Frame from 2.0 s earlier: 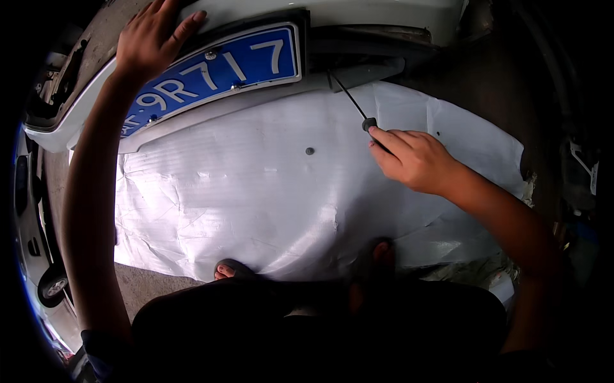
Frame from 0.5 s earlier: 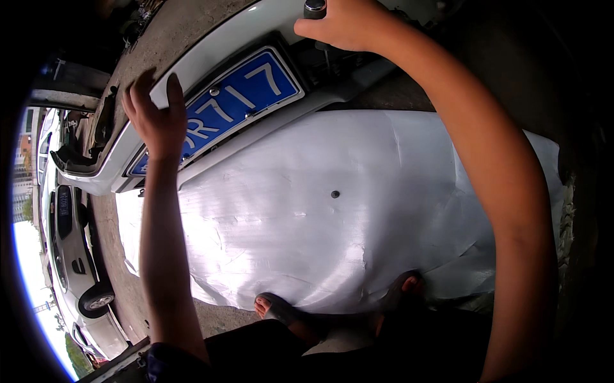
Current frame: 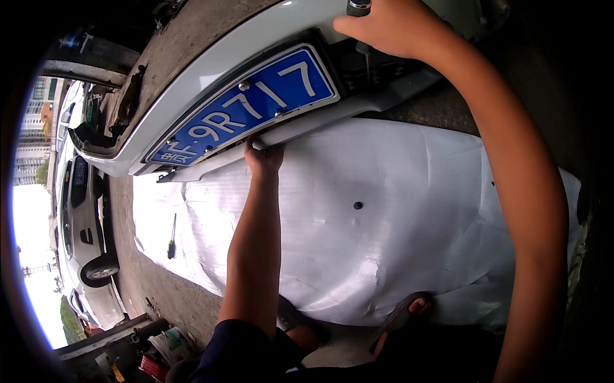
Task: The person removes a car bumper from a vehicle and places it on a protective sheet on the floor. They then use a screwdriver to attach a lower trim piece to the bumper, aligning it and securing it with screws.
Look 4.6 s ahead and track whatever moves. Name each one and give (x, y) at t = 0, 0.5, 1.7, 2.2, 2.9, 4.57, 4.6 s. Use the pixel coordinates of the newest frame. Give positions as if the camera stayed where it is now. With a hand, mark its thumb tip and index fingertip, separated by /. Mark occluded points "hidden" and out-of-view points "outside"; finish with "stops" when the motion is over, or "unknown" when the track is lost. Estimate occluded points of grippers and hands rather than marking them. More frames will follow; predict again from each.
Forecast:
black-handled screwdriver: (364, 46) (360, 46) (344, 34) (406, 19) (386, 22) (468, 97) (470, 100)
silver lower bumper trim: (302, 125) (299, 126) (317, 138) (314, 137) (320, 135) (331, 184) (333, 179)
white bumper with blue license plate: (240, 77) (241, 78) (250, 62) (305, 64) stops
left hand: (251, 134)/(262, 122) (275, 145)/(256, 149) (278, 172)/(271, 150) (277, 176)/(274, 150) (280, 171)/(277, 148) (295, 219)/(295, 199) (295, 219)/(294, 198)
right hand: (343, 19)/(363, 22) (340, 10)/(363, 18) outside outside (371, 11)/(380, 14) (463, 108)/(470, 108) (465, 108)/(471, 108)

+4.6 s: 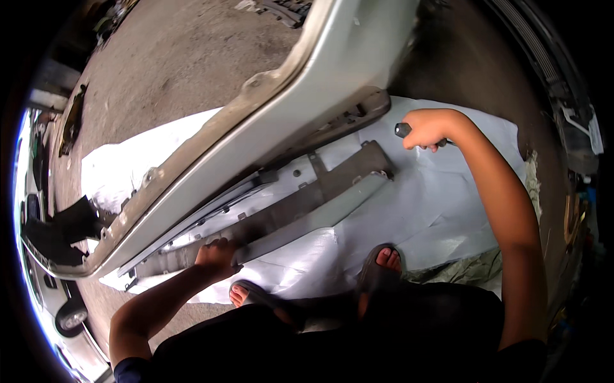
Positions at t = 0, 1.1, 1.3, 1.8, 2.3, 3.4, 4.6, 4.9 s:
black-handled screwdriver: (419, 135) (386, 147) (381, 146) (385, 146) (400, 154) outside hidden hidden
silver lower bumper trim: (271, 225) (276, 215) (267, 217) (279, 221) (316, 229) hidden hidden hidden
left hand: (240, 267)/(236, 246) (245, 258)/(237, 239) (244, 257)/(235, 239) (249, 256)/(240, 238) (262, 262)/(257, 242) unknown
right hand: (412, 146)/(420, 144) (389, 163)/(382, 146) (384, 164)/(378, 151) (384, 165)/(376, 148) (397, 169)/(385, 140) outside (507, 377)/(506, 376) unknown

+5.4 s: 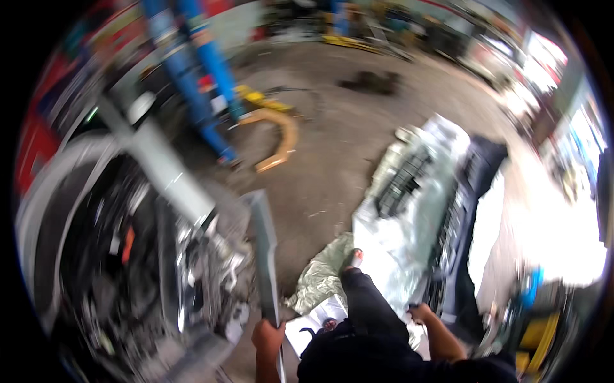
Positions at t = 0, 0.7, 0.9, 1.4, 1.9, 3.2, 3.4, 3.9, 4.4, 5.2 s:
black-handled screwdriver: (414, 308) (417, 282) (383, 305) (343, 283) (307, 261) (357, 305) (400, 305) (487, 295) (519, 238) (509, 223)
silver lower bumper trim: (269, 302) hidden hidden hidden (405, 158) (406, 178) (420, 186) (455, 188) (485, 199) (495, 228)
left hand: (285, 324)/(273, 327) (399, 188)/(398, 179) (426, 191)/(428, 185) (426, 207)/(431, 204) (388, 153)/(391, 146) (396, 186)/(391, 177) (413, 194)/(406, 186) (453, 194)/(445, 188) (493, 211)/(490, 205) (499, 243)/(497, 240)
right hand: (409, 316)/(411, 316) (413, 276)/(406, 284) (383, 296)/(374, 301) (301, 205)/(294, 201) (309, 265)/(306, 264) (358, 305)/(354, 306) (388, 313)/(385, 312) (486, 290)/(483, 294) (520, 236)/(521, 239) (510, 223)/(509, 220)

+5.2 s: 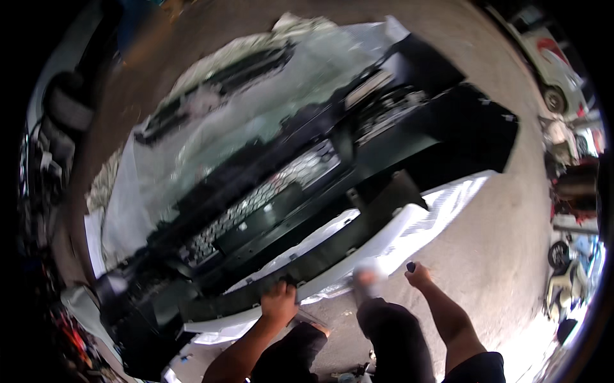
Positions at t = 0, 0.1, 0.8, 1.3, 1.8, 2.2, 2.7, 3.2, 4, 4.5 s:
black-handled screwdriver: (412, 267) (398, 254) (372, 251) hidden hidden hidden hidden (361, 273) hidden hidden
silver lower bumper trim: (321, 265) (316, 265) (296, 263) (289, 258) (294, 261) (305, 267) (309, 261) (301, 253) (339, 270) (330, 272)
left hand: (298, 303)/(291, 295) (299, 293)/(294, 287) (307, 278)/(300, 269) (301, 271)/(297, 264) (303, 275)/(302, 272) (312, 286)/(309, 281) (307, 286)/(305, 284) (310, 271)/(309, 272) (332, 293)/(332, 287) (304, 290)/(299, 285)
right hand: (407, 273)/(414, 266) (392, 261)/(398, 253) (371, 263)/(373, 248) (344, 277)/(342, 266) (327, 276)/(329, 274) (324, 260)/(323, 263) (324, 260)/(322, 261) (341, 241)/(332, 249) (353, 274)/(349, 286) (366, 280)/(369, 278)

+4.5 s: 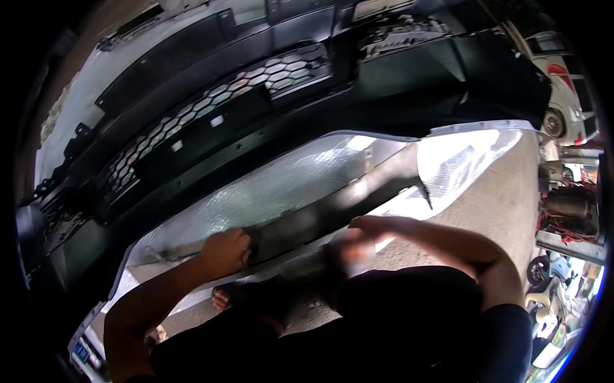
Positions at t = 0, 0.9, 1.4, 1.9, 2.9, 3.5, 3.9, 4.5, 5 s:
silver lower bumper trim: (293, 233) (266, 244) (266, 244) (266, 244) (266, 244) (266, 244) (266, 244) (266, 244) (268, 251)
dark gray bumper with honeycomb grille: (203, 139) (203, 145) (204, 142) (216, 159) (135, 193) (189, 297) (174, 140) (166, 86) (166, 86)
left hand: (247, 256)/(241, 246) (188, 234)/(174, 211) (184, 214)/(176, 217) (133, 215)/(124, 214) unknown
right hand: (346, 254)/(350, 253) (326, 149)/(320, 141) (324, 139)/(323, 136) (343, 159)/(341, 117) unknown

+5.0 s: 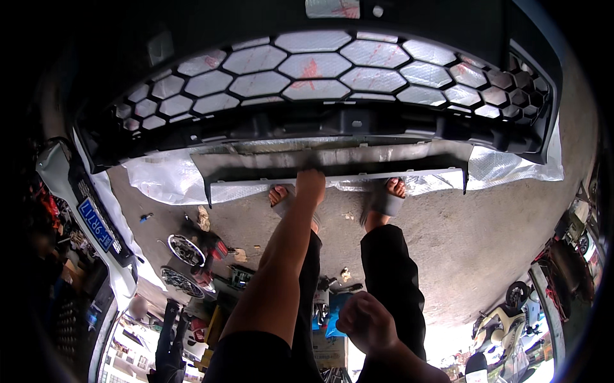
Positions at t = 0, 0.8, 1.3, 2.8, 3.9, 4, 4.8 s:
silver lower bumper trim: (334, 165) (369, 255) (396, 227) (309, 121) stops
left hand: (317, 185)/(317, 180) (282, 273)/(272, 250) (243, 271)/(228, 234) (285, 214)/(312, 188) (189, 218)/(199, 211) (184, 216)/(195, 209) (132, 155)/(150, 144)
right hand: (361, 300)/(355, 307) (382, 271)/(361, 263) (369, 289)/(358, 231) (429, 223)/(418, 210) (227, 278)/(225, 267) (214, 272)/(213, 262) (101, 222)/(102, 216)

